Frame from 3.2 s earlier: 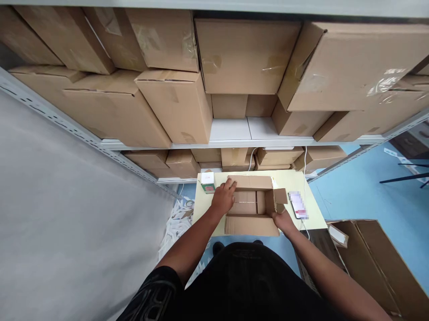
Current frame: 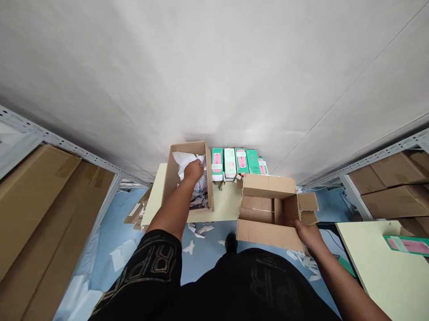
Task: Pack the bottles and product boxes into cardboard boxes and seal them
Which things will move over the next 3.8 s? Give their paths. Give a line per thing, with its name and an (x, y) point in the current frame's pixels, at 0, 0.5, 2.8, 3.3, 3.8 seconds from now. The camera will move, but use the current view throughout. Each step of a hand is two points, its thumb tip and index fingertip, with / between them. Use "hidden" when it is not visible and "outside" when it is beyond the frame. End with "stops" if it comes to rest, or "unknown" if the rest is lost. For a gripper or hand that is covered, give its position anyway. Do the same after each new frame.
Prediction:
small brown cardboard box: (270, 211) (264, 204) (426, 288) stops
green and white product box: (408, 244) (408, 244) (408, 244) (409, 228) hidden
crumpled white and pink packing paper: hidden (233, 174) (401, 274) stops
left hand: (201, 165)/(201, 166) (218, 183)/(220, 179) outside outside unknown
right hand: (294, 220)/(294, 220) (289, 212)/(288, 213) unknown

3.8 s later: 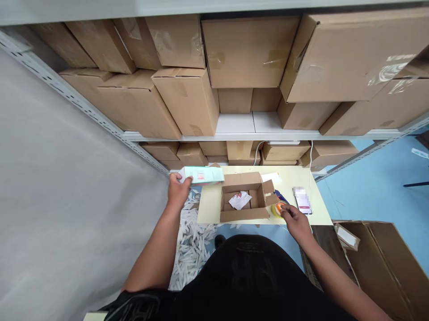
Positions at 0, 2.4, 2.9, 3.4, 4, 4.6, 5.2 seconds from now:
small brown cardboard box: (244, 197) (198, 260) outside outside outside (205, 301) (245, 205)
green and white product box: hidden (194, 255) outside outside outside (206, 284) (245, 203)
crumpled white and pink packing paper: (240, 200) (198, 276) outside outside outside hidden hidden
crumpled printed paper wad: hidden hidden hidden hidden hidden outside (254, 217)
right hand: (281, 210)/(279, 208) (213, 266)/(215, 251) outside unknown

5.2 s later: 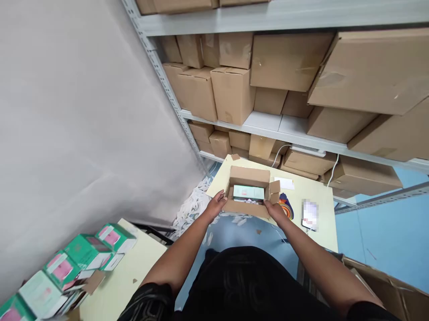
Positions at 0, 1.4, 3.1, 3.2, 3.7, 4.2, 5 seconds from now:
small brown cardboard box: (247, 192) (244, 182) (243, 180) (245, 179) (249, 176) (245, 175) (239, 180)
orange and blue tape dispenser: (285, 207) (285, 207) hidden (282, 209) (278, 213) (286, 202) (255, 181)
left hand: (227, 197)/(225, 190) (227, 171)/(231, 174) (232, 173)/(234, 171) (237, 169)/(239, 169) (260, 177)/(261, 178) (256, 175)/(255, 179) (227, 165)/(228, 169)
right hand: (264, 200)/(264, 202) (260, 194)/(261, 192) unknown

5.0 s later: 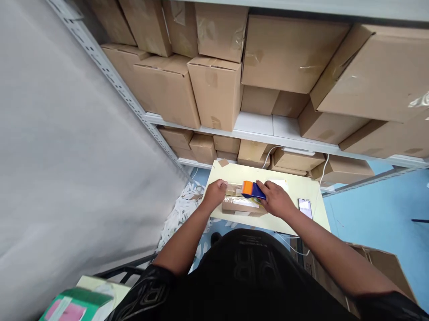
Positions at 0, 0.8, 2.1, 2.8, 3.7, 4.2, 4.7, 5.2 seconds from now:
orange and blue tape dispenser: (253, 191) (250, 197) (300, 203) (281, 201) (293, 214) (277, 212) (280, 210) (280, 210)
left hand: (225, 184)/(226, 188) (223, 198)/(223, 201) (239, 205)/(237, 189) (240, 206)/(237, 189) (240, 207)/(238, 190) (220, 203)/(219, 196) (231, 207)/(228, 195) (229, 194)/(227, 190)
right hand: (264, 198)/(258, 182) (259, 203)/(253, 190) (310, 206)/(299, 195) (273, 203)/(270, 198) (287, 213)/(288, 208) (282, 214)/(283, 211) (261, 209)/(262, 198) (259, 197)/(259, 201)

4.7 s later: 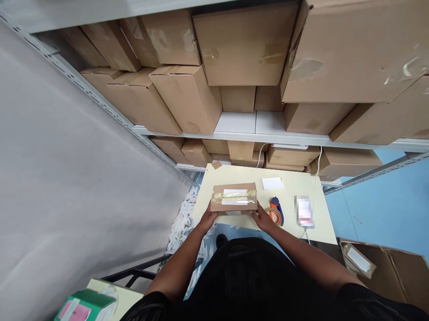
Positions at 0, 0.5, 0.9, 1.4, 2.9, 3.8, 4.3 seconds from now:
orange and blue tape dispenser: (276, 212) (276, 212) (276, 212) (271, 210) (256, 239) (255, 200) (249, 239)
left hand: (218, 211)/(217, 198) (218, 197)/(218, 193) (213, 196)/(215, 193) (239, 197)/(241, 197) (259, 192)/(263, 190) (219, 219)/(225, 197) (235, 216)/(229, 195)
right hand: (251, 211)/(253, 199) (248, 199)/(251, 202) (256, 211)/(259, 207) (274, 211)/(276, 210) (262, 241)/(262, 230) (257, 202)/(258, 197) (254, 241)/(252, 231)

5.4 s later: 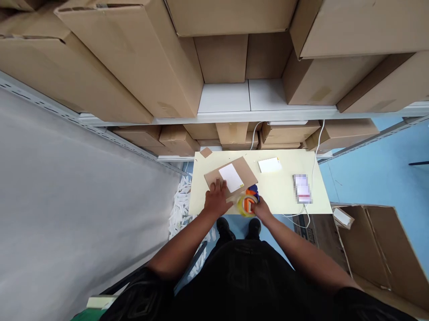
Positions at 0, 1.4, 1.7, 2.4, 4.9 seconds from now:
small brown cardboard box: (231, 179) (220, 184) (226, 187) (222, 182) (223, 183)
orange and blue tape dispenser: (249, 202) (256, 193) (259, 203) (267, 230) (246, 96)
left hand: (233, 202)/(225, 181) (229, 200)/(222, 178) (239, 200)/(226, 180) (233, 205)/(229, 186) (213, 167)/(212, 161)
right hand: (254, 207)/(252, 199) (261, 199)/(257, 191) unknown

